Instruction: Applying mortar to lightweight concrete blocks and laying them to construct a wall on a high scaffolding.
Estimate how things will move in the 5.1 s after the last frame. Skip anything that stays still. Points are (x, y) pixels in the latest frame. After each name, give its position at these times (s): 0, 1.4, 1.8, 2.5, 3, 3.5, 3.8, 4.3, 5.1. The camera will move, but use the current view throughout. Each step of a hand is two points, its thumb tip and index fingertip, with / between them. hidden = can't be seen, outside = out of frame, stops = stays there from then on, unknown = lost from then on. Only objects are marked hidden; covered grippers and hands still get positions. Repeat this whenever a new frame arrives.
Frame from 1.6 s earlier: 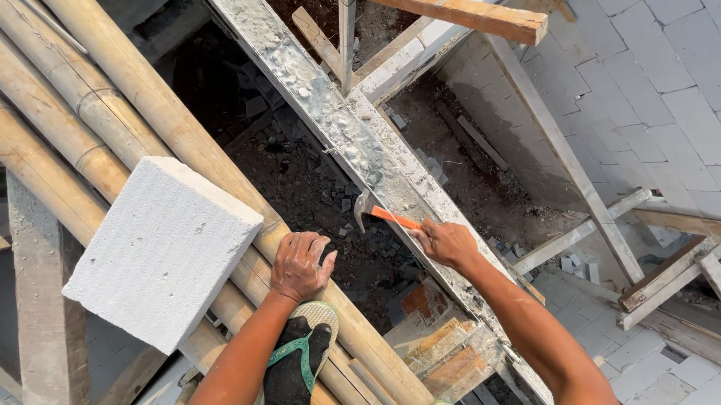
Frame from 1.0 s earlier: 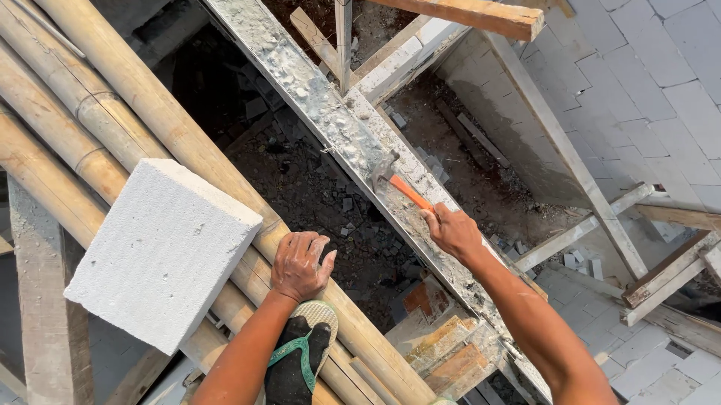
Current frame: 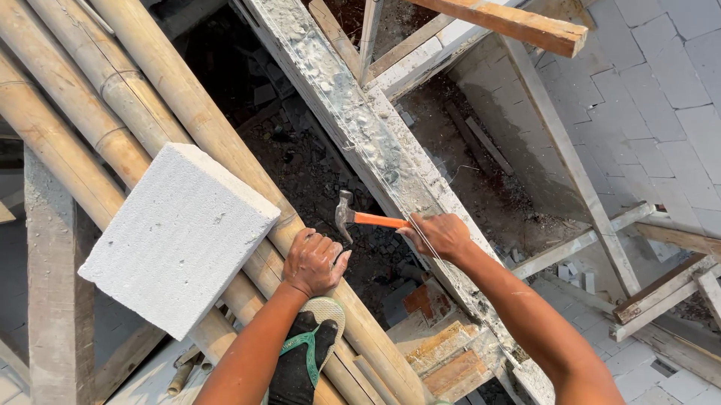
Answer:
orange-handled claw hammer: (379, 220) (388, 189) (378, 198) (375, 216) (389, 208) (388, 208) (391, 220) (386, 226) (422, 189)
right hand: (408, 220)/(423, 223) (398, 213)/(412, 218) (398, 218)/(412, 223) (403, 224)/(417, 227) (403, 226)/(418, 233) (409, 222)/(425, 229) (414, 231)/(426, 234) (410, 235)/(425, 237) (436, 208)/(444, 215)

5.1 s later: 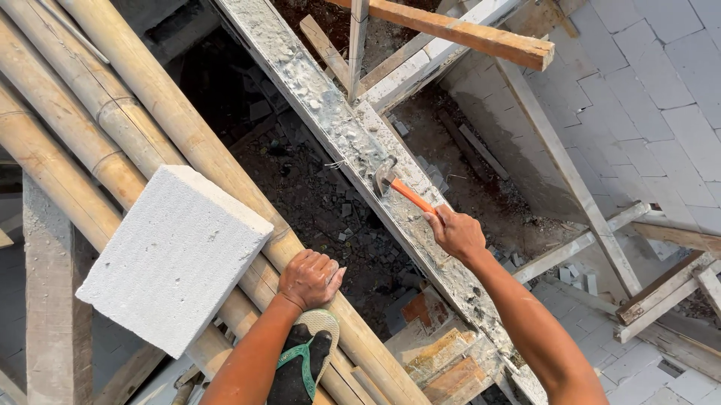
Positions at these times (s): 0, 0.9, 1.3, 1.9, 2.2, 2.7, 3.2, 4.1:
orange-handled claw hammer: (411, 196) (380, 242) (402, 205) (390, 184) (351, 189) (349, 162) (339, 192) (342, 181)
right hand: (426, 214)/(435, 220) (407, 237)/(423, 240) (415, 224)/(431, 231) (404, 201)/(423, 208) (374, 199)/(393, 198) (367, 179)/(386, 182) stops

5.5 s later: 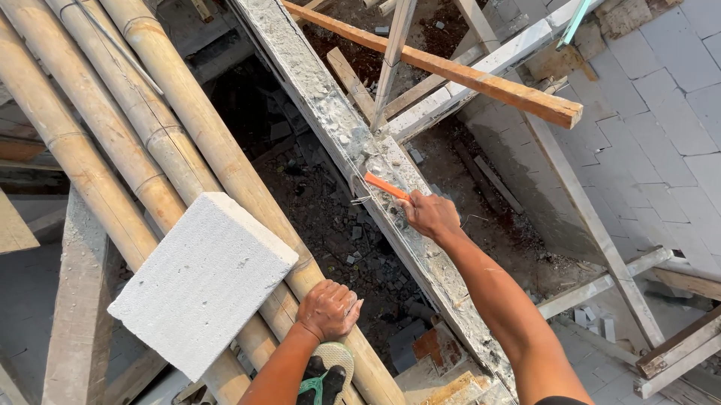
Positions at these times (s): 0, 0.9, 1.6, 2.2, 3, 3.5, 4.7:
orange-handled claw hammer: (385, 187) (399, 203) (389, 156) (364, 165) (352, 189) (387, 157) (425, 143)
right hand: (396, 206)/(414, 211) (412, 217)/(427, 221) (392, 178)/(403, 187) (380, 187)/(392, 189) (377, 193)/(391, 193) (393, 177)/(404, 185) (403, 164)/(401, 179)

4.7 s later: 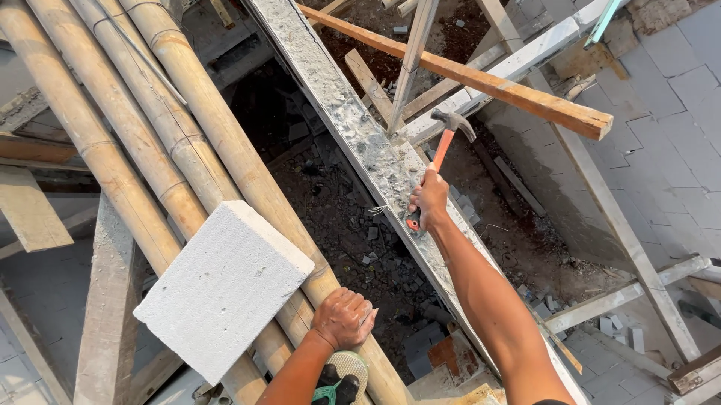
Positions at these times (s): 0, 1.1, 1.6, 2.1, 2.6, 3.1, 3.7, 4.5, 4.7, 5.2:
orange-handled claw hammer: (442, 152) (407, 134) (391, 143) (356, 201) (365, 169) (357, 182) (354, 180) (372, 170) (362, 187) (385, 173)
right hand: (419, 173)/(417, 188) (401, 155)/(403, 174) (395, 157)/(401, 173) (393, 200)/(390, 189) (385, 194)/(389, 184) (382, 195)/(386, 186) (386, 184)/(390, 180) (389, 189)/(390, 181) (391, 192)/(394, 188) (402, 190)/(405, 186)

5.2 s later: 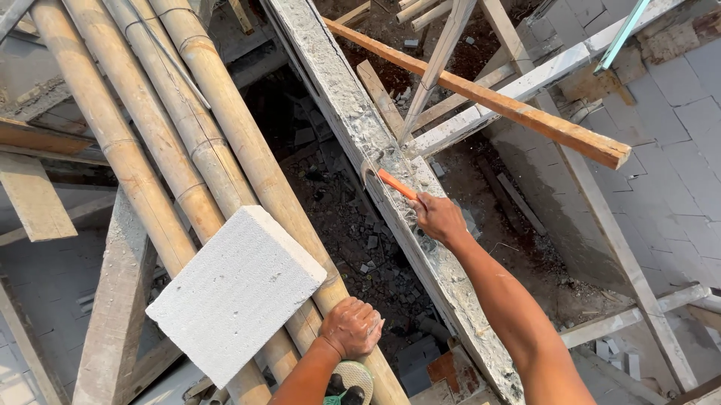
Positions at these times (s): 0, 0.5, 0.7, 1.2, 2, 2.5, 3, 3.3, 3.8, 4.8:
orange-handled claw hammer: (397, 186) (484, 186) (595, 320) outside (495, 143) (468, 141) (441, 157) (481, 235) (456, 286) (438, 307)
left hand: (380, 321)/(368, 324) (383, 321)/(377, 319) (386, 322)/(381, 304) (415, 357)/(444, 334) (371, 302)/(365, 300) (373, 300)/(368, 299) (374, 303)/(368, 302) stops
right hand: (412, 204)/(415, 200) (486, 219)/(486, 227) (617, 366)/(612, 357) outside (489, 206)/(494, 184) (475, 191)/(482, 184) (456, 194)/(467, 184) (507, 257)/(514, 246) (474, 307)/(482, 296) (466, 315)/(474, 305)

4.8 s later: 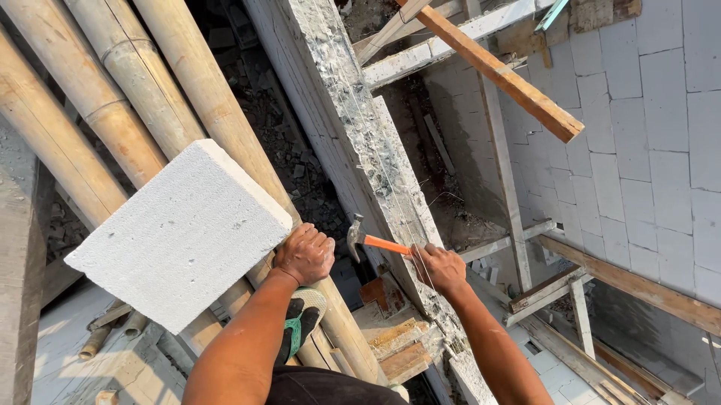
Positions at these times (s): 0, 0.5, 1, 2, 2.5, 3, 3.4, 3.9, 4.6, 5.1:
orange-handled claw hammer: (386, 245) (483, 267) (496, 309) (496, 324) (469, 310) (412, 284) (408, 290) (421, 273) (500, 300) (467, 403)
left hand: (332, 246)/(324, 248) (372, 224)/(370, 194) (397, 217)/(405, 188) (378, 269)/(395, 267) (375, 259)/(397, 252) (356, 245)/(354, 237) (351, 240)/(348, 234) (350, 239)/(347, 234) (390, 243)/(390, 243) (399, 264)/(410, 249)
right hand: (412, 253)/(417, 243) (490, 293)/(495, 292) (505, 336)/(511, 336) (505, 350)/(506, 353) (479, 331)/(485, 330) (436, 297)/(441, 294) (428, 304)/(435, 303) (442, 289)/(446, 291) (506, 323)/(507, 324) outside

